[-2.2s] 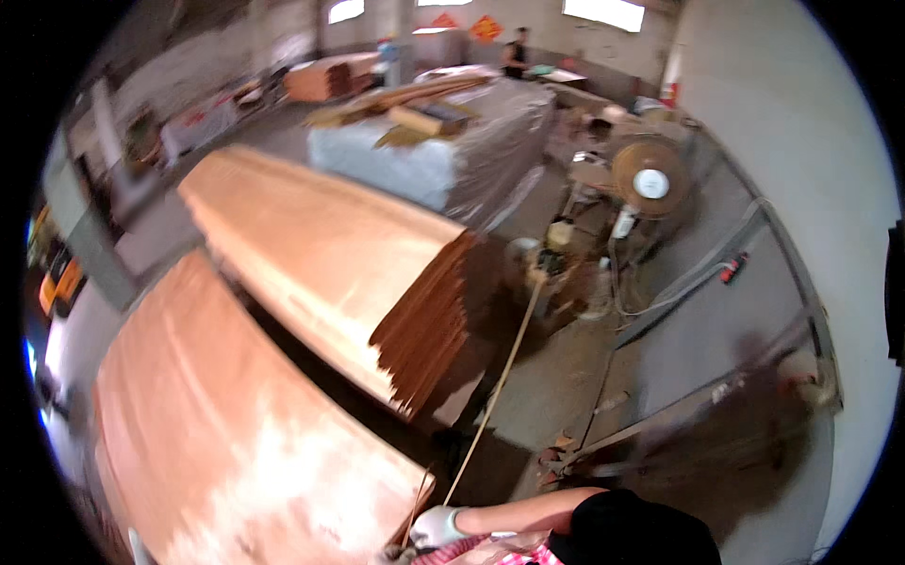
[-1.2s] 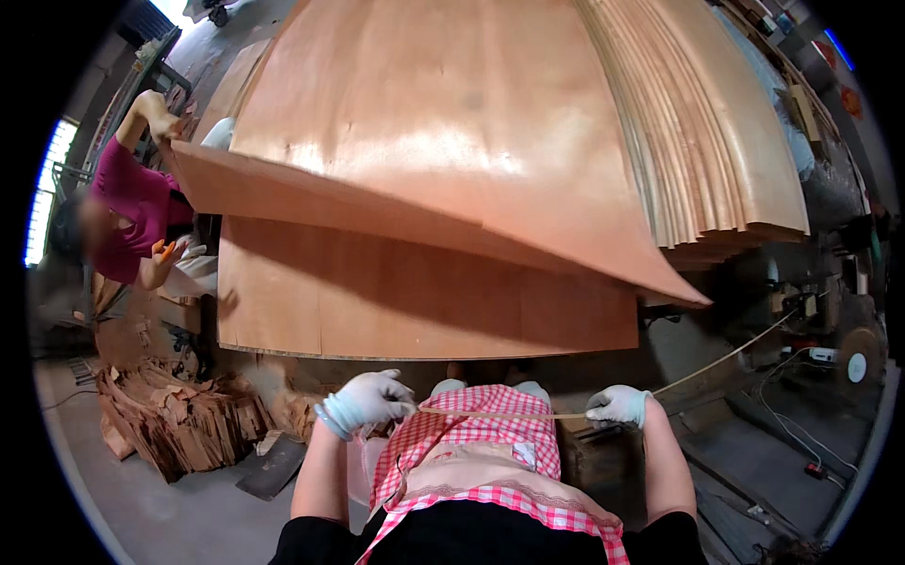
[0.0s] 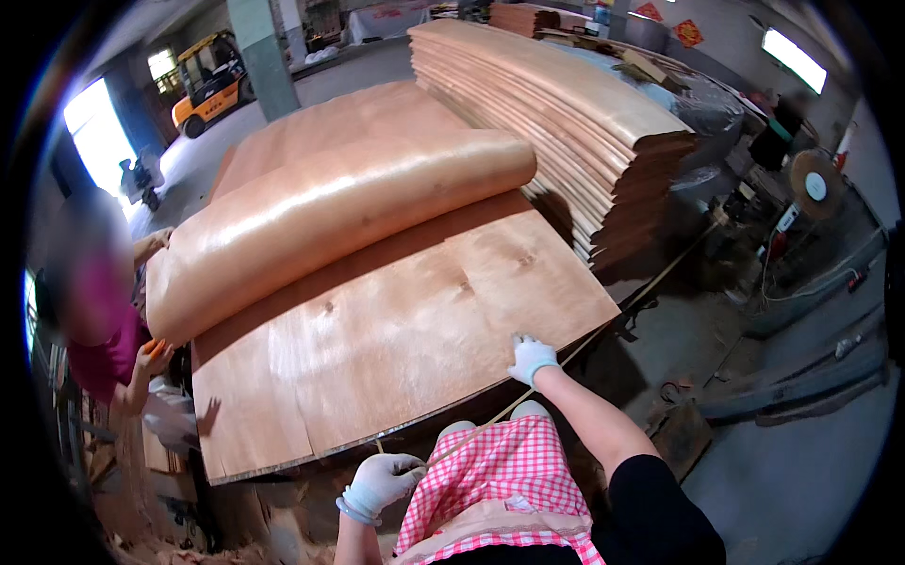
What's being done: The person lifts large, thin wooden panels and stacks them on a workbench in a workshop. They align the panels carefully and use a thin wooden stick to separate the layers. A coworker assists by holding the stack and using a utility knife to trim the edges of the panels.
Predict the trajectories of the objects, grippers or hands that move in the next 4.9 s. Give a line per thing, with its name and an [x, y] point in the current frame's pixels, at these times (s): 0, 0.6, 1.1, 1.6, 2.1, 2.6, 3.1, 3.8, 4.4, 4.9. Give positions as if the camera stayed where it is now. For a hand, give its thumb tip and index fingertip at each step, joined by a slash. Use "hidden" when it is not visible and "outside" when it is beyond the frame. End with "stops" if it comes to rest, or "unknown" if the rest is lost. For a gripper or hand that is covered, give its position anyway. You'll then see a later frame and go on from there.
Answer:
long thin brown tape strip: [566, 362] [592, 355] [651, 261] [647, 256] [633, 271] [618, 274] [597, 287] [548, 380] [609, 354] [648, 365]
large curled wood veneer sheet: [339, 212] [339, 212] [337, 183] [360, 197] [355, 201] [339, 209] [321, 241] [339, 201] stops
left hand: [422, 473]/[421, 473] [410, 472]/[411, 471] [403, 462]/[404, 461] [402, 454]/[405, 454] [405, 455]/[408, 453] [408, 450]/[410, 453] [408, 456]/[410, 457] [424, 479]/[426, 473] [417, 459]/[422, 458] [404, 450]/[406, 447]
right hand: [511, 365]/[515, 334] [484, 296]/[496, 272] [420, 172]/[452, 155] [431, 176]/[441, 177] [426, 180]/[433, 183] [415, 179]/[441, 178] [418, 179]/[433, 179] [505, 281]/[506, 297] [418, 465]/[418, 455] [491, 444]/[493, 441]

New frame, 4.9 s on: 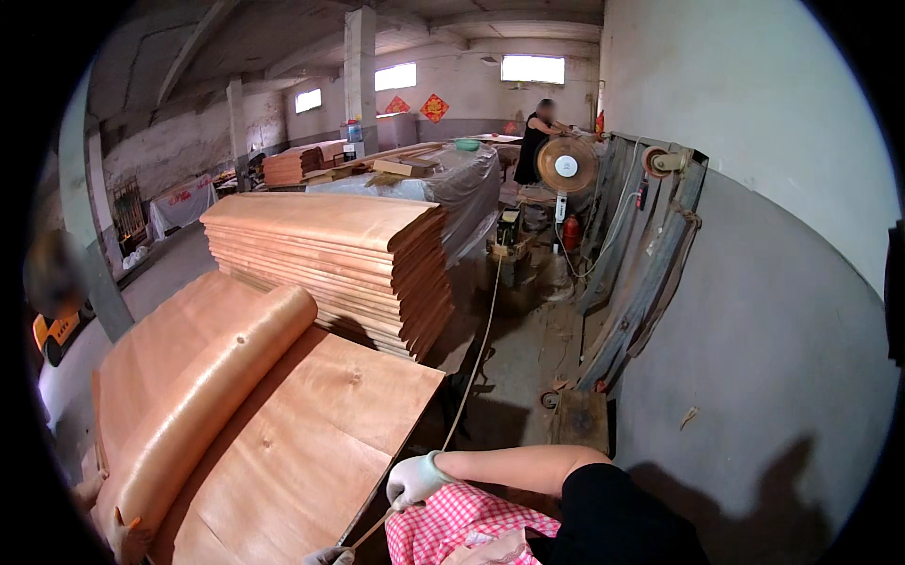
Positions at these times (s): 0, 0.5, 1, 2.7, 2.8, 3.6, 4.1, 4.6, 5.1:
long thin brown tape strip: [470, 388] [491, 377] [467, 375] [340, 399] [336, 398] [322, 378] [327, 381] [339, 369] [351, 367]
left hand: [348, 552]/[349, 550] [361, 508]/[365, 507] [369, 502]/[371, 500] [311, 430]/[312, 436] [308, 427]/[309, 434] [298, 408]/[299, 416] [299, 408]/[300, 415] [296, 412]/[299, 416] [298, 416]/[299, 421]
right hand: [399, 509]/[402, 509] [436, 465]/[426, 464] [403, 460]/[396, 458] [364, 372]/[370, 370] [360, 371]/[366, 368] [345, 352]/[343, 354] [349, 350]/[346, 349] [298, 400]/[297, 402] [306, 405]/[310, 404]

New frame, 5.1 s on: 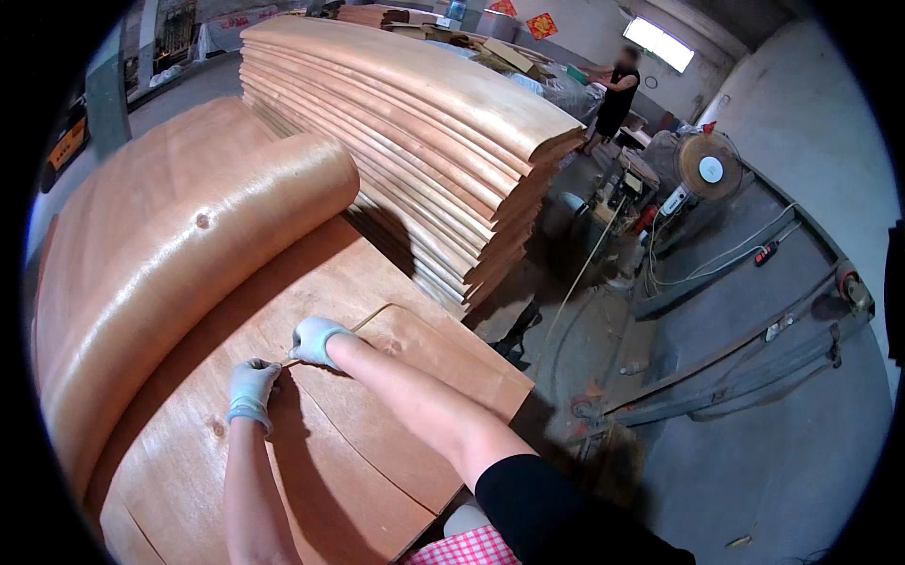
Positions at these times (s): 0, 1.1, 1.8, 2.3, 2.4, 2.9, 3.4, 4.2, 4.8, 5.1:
long thin brown tape strip: [382, 308] [374, 309] [373, 319] [383, 311] [387, 312] [388, 324] [417, 319] [422, 356] [432, 361] [435, 357]
left hand: [276, 364]/[275, 372] [296, 384]/[241, 378] [316, 381]/[257, 369] [316, 379]/[280, 355] [318, 379]/[286, 355] [318, 379]/[292, 353] [321, 376]/[295, 350] [329, 442]/[275, 428] unknown
right hand: [293, 356]/[300, 351] [287, 348]/[295, 345] [288, 357]/[296, 357] [307, 347]/[314, 347] [311, 346]/[319, 345] [315, 358]/[316, 352] [331, 315]/[335, 313] [345, 444]/[355, 432] [366, 429]/[376, 426] [370, 422]/[382, 414]

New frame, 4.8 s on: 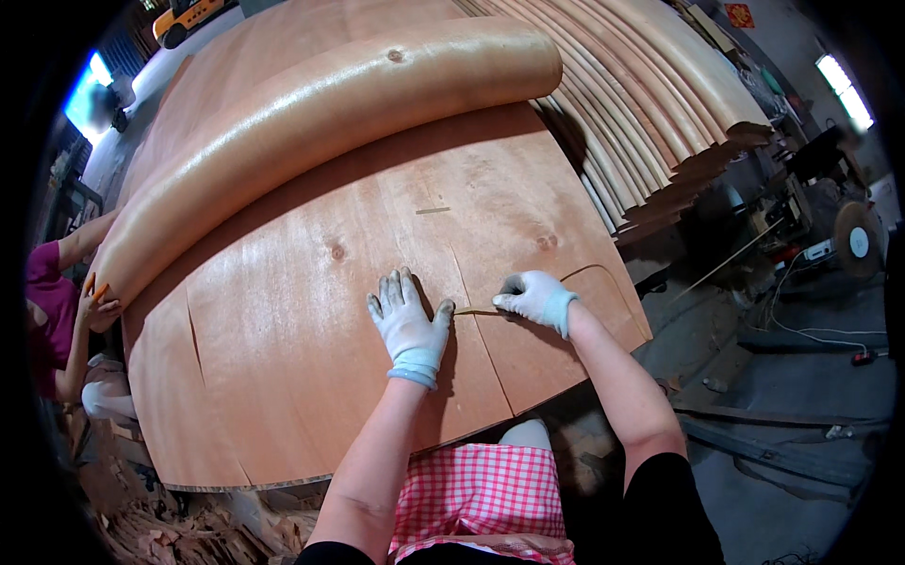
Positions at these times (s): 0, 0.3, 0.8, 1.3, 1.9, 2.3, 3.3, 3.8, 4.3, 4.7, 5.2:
long thin brown tape strip: [583, 268] [584, 268] [582, 268] [583, 268] [585, 267] [587, 265] [605, 477] [487, 542] [404, 413] [359, 389] [384, 429]
right hand: [492, 304]/[499, 308] [497, 301]/[508, 299] [496, 301]/[508, 302] [497, 300]/[507, 300] [500, 300]/[507, 295] [522, 301]/[526, 299] [490, 524]/[492, 518] [351, 525]/[362, 514] [274, 447]/[286, 437] [244, 426]/[255, 417] [245, 429]/[259, 424]

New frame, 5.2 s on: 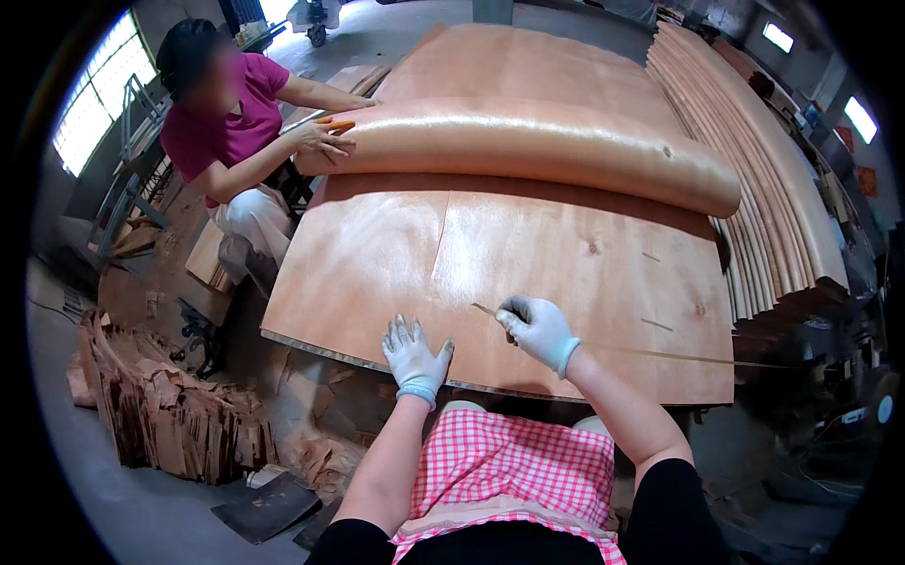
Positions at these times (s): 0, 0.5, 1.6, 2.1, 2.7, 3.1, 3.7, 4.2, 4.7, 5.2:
long thin brown tape strip: [629, 352] [618, 364] [576, 289] [583, 252] [584, 256] [587, 257] [580, 268] [453, 260] [586, 289] [614, 348]
left hand: [449, 341]/[413, 319] [451, 335]/[447, 332] [432, 252]/[429, 254] [445, 207]/[440, 206] [460, 225]/[440, 208] [464, 230]/[453, 215] [421, 216]/[413, 207] [434, 258]/[389, 238] [454, 256]/[403, 228] [414, 281]/[422, 286]
right hand: [500, 316]/[503, 321] [478, 325]/[480, 327] [470, 262]/[477, 269] [483, 223]/[489, 230] [485, 225]/[488, 235] [485, 224]/[490, 234] [471, 238]/[472, 245] [461, 262]/[467, 273] [481, 269]/[489, 276] [487, 315]/[488, 323]

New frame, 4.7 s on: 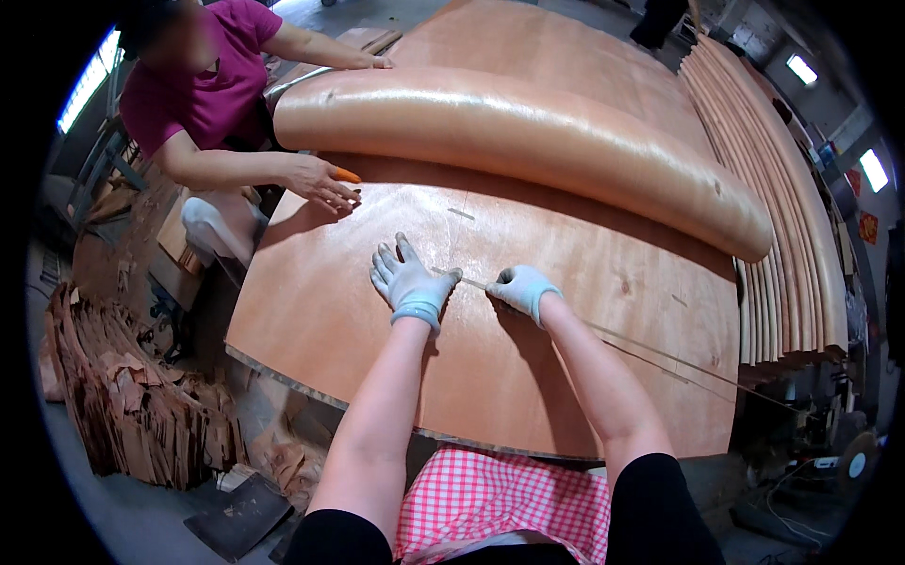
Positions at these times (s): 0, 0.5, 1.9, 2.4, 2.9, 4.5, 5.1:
long thin brown tape strip: [608, 332] [640, 416] [443, 419] [401, 400] [396, 408] [631, 441] [614, 436]
left hand: [457, 273]/[397, 233] [409, 307]/[416, 309] [271, 347]/[270, 347] [246, 325]/[239, 333] [243, 326]/[236, 332] [543, 427]/[537, 375] [536, 428]/[536, 377]
right hand: [489, 293]/[497, 301] [500, 365]/[497, 370] [634, 446]/[635, 452] [592, 443]/[592, 447] [591, 447]/[597, 450] [678, 444]/[678, 440] [709, 445]/[711, 442]

